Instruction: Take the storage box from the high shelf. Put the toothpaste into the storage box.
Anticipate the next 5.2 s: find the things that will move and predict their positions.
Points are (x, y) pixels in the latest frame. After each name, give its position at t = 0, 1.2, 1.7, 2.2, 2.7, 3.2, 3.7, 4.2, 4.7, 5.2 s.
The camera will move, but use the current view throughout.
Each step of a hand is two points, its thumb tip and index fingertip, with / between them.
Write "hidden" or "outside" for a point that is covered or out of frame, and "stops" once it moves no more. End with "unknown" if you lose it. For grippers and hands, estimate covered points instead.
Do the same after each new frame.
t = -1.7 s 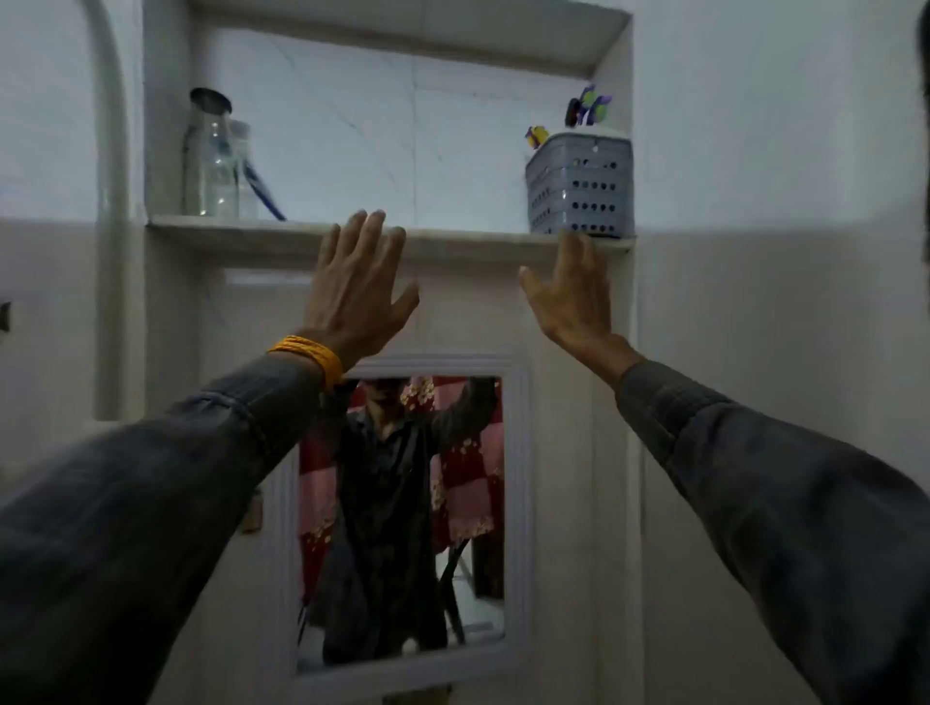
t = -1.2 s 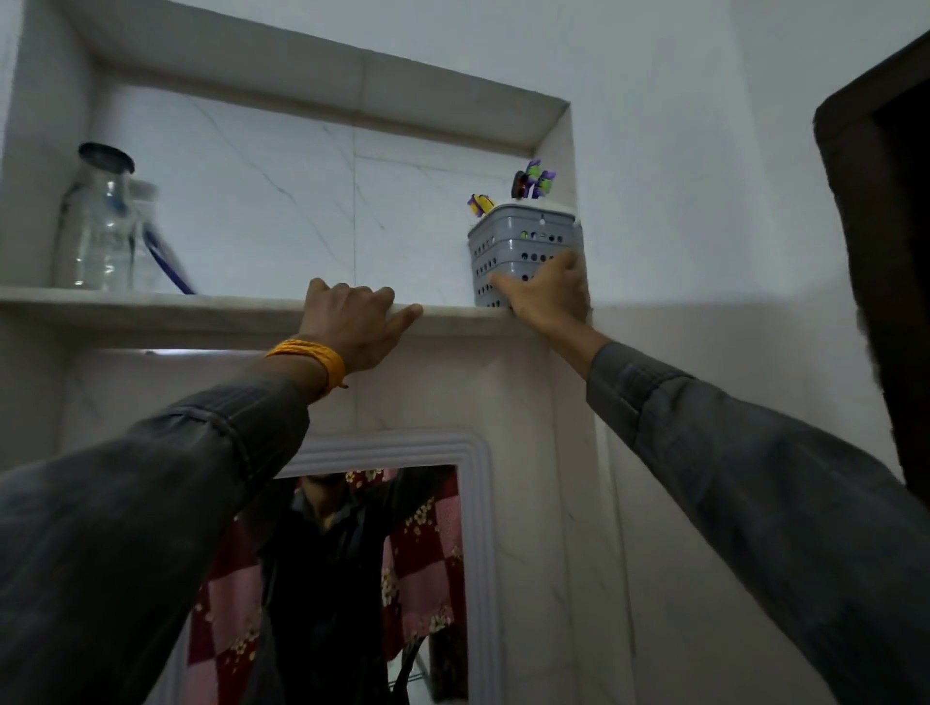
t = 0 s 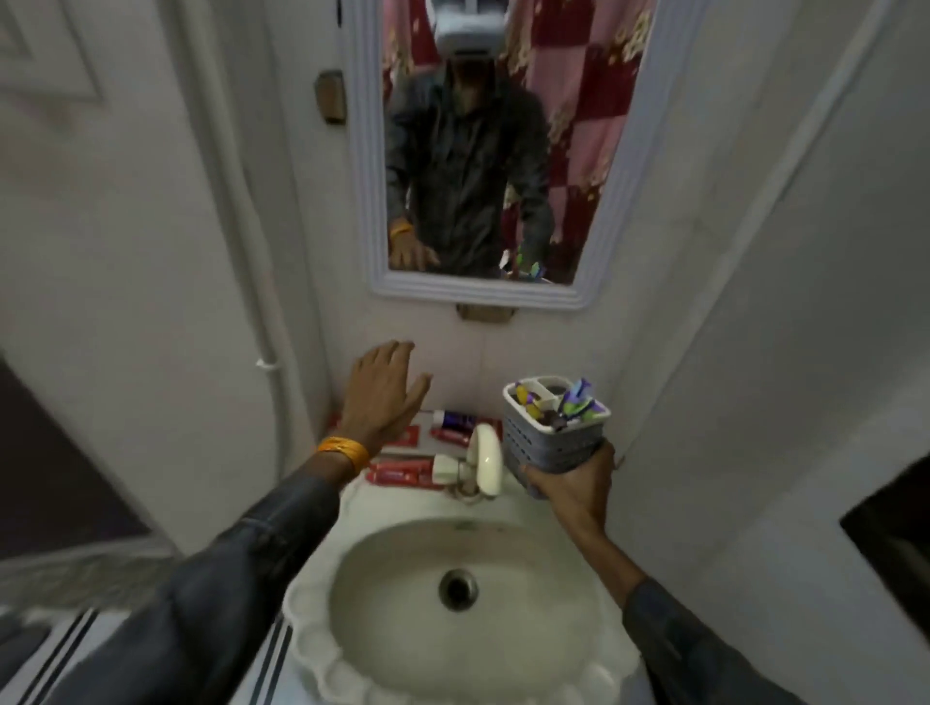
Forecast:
gray perforated storage box: (554, 433) (540, 462) stops
red and blue toothpaste tube: (462, 422) (462, 422) (462, 422) (462, 422) (462, 422) (462, 422) (481, 409) (510, 373) (522, 427) (514, 447)
left hand: (427, 373)/(410, 346) (432, 438)/(428, 424) (514, 375)/(513, 366) (516, 381)/(513, 372) (508, 424)/(511, 425) (446, 421)/(449, 412) (458, 419)/(459, 410) (525, 402)/(519, 385) (514, 434)/(524, 424) (399, 429)/(397, 420)
right hand: (516, 469)/(578, 443) (503, 503)/(564, 474) (502, 502)/(554, 473) (504, 506)/(557, 473) (499, 514)/(553, 475) (504, 521)/(557, 487) (503, 516)/(560, 485) (508, 528)/(545, 483) (506, 504)/(538, 481) (503, 514)/(548, 483)

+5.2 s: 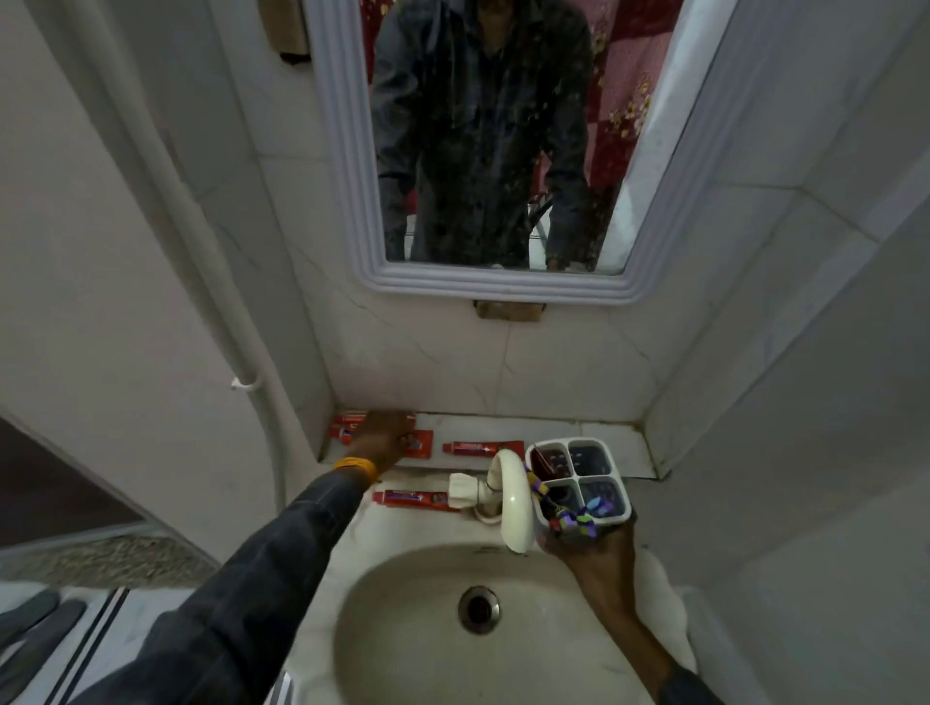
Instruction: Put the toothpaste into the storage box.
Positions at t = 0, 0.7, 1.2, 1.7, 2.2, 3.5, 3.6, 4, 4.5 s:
large red Closeup toothpaste tube: (384, 438) (412, 434) (564, 363) (601, 443) (608, 463) stops
small red toothpaste tube: (482, 448) (482, 448) (482, 448) hidden hidden (575, 438) (576, 435) hidden hidden
small red toothpaste tube: (413, 499) (413, 499) (413, 499) (413, 499) (413, 499) (413, 499) (413, 499) (413, 499) (417, 464)
left hand: (410, 439)/(408, 426) (434, 431)/(429, 422) (562, 342)/(552, 334) (595, 430)/(577, 424) (547, 428)/(550, 430) (579, 454)/(587, 441) (570, 444)/(582, 433) (439, 474)/(437, 468) (425, 472)/(418, 454)
right hand: (532, 542)/(583, 498) (533, 551)/(588, 497) (531, 544)/(581, 494) (540, 539)/(590, 489) (551, 519)/(585, 501) unknown

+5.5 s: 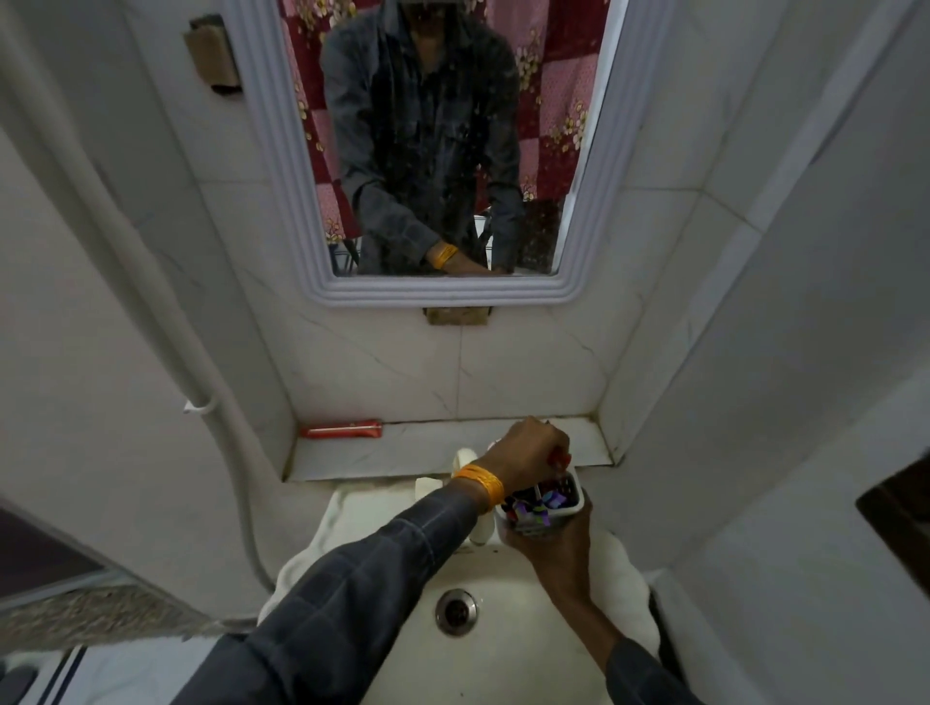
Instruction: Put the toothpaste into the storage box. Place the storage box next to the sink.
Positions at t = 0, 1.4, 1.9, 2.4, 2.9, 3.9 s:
gray perforated storage box: (543, 500) (541, 486) (536, 486) (543, 493) (549, 499) (587, 420)
slim orange-red tube: (341, 430) (452, 397) (560, 423) (568, 459) hidden hidden
left hand: (562, 467)/(558, 457) (454, 396)/(442, 389) (546, 390)/(549, 390) (565, 434)/(570, 439) (565, 468)/(564, 466) (521, 400)/(517, 373)
right hand: (491, 532)/(545, 488) (492, 535)/(561, 492) (494, 539)/(566, 486) (496, 524)/(562, 491) (486, 517)/(566, 494) (550, 436)/(610, 423)

